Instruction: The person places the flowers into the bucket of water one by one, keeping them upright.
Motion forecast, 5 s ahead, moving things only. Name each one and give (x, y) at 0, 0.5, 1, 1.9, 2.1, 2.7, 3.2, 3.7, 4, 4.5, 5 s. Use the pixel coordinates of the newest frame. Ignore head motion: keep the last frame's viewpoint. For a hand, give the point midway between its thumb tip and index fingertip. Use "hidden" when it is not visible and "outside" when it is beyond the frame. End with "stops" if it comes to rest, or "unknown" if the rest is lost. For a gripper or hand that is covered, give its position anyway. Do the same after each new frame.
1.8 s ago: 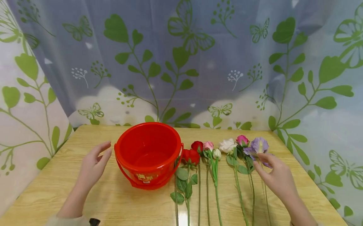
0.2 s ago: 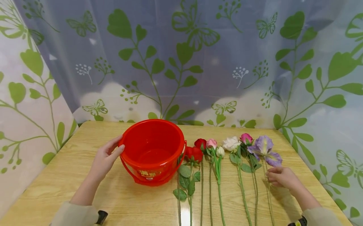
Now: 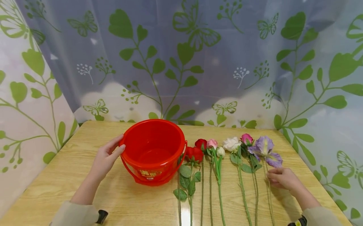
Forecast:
purple iris flower: (266, 165) (267, 165) (271, 162) (270, 147) (266, 143) (255, 127) (251, 113) (247, 99) (247, 93) (243, 82) (226, 80)
right hand: (263, 170) (262, 172) (265, 170) (262, 154) (258, 150) (246, 138) (240, 129) (235, 116) (235, 109) (228, 98) (212, 95)

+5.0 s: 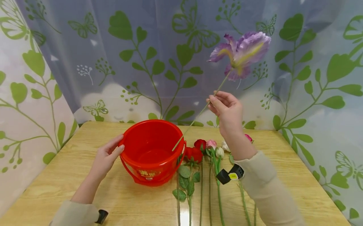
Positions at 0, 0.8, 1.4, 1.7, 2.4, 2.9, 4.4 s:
purple iris flower: (224, 81) (192, 98) (171, 110) (169, 112) (161, 118) stops
right hand: (210, 96) (182, 115) (169, 126) (167, 128) (164, 131) (175, 135) (248, 157)

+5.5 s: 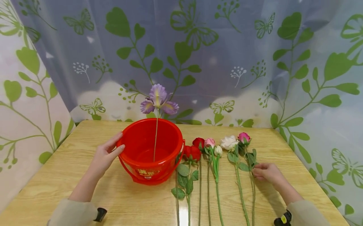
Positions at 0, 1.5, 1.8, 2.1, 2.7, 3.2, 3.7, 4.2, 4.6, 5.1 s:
hot pink rose: (250, 165) (256, 155) (256, 151) (254, 149) (248, 145) (244, 136) (237, 128) (234, 119) (234, 112) (237, 106)
right hand: (251, 166) (252, 162) (253, 158) (250, 156) (245, 152) (239, 146) (231, 140) (226, 131) (226, 126) (227, 119)

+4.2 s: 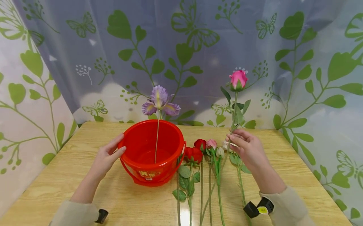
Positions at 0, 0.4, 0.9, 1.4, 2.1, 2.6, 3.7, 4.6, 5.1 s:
hot pink rose: (234, 121) (234, 114) (237, 107) (241, 104) (232, 99) (211, 102) (190, 107) (184, 113) (182, 115)
right hand: (227, 133) (227, 127) (228, 121) (230, 112) (217, 110) (199, 118) (183, 121) stops

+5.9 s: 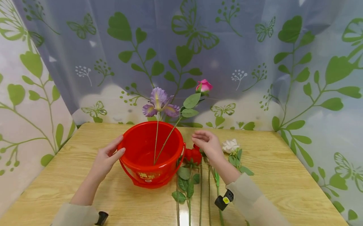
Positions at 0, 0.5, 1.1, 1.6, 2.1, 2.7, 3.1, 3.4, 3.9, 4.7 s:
right hand: (193, 135) (205, 144) (218, 152) (229, 158) (238, 162) (240, 165) (238, 170) stops

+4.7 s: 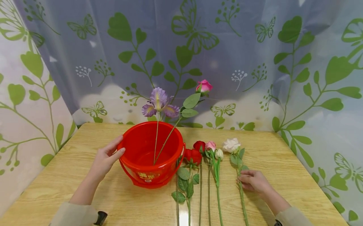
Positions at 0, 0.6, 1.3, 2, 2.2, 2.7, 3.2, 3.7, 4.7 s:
white rose: (239, 168) (242, 161) (246, 142) (247, 121) (247, 117) (246, 98) (236, 93) (223, 96) (186, 115)
right hand: (237, 172) (239, 165) (240, 151) (236, 132) (234, 128) (231, 110) (219, 104) (206, 108) (178, 128)

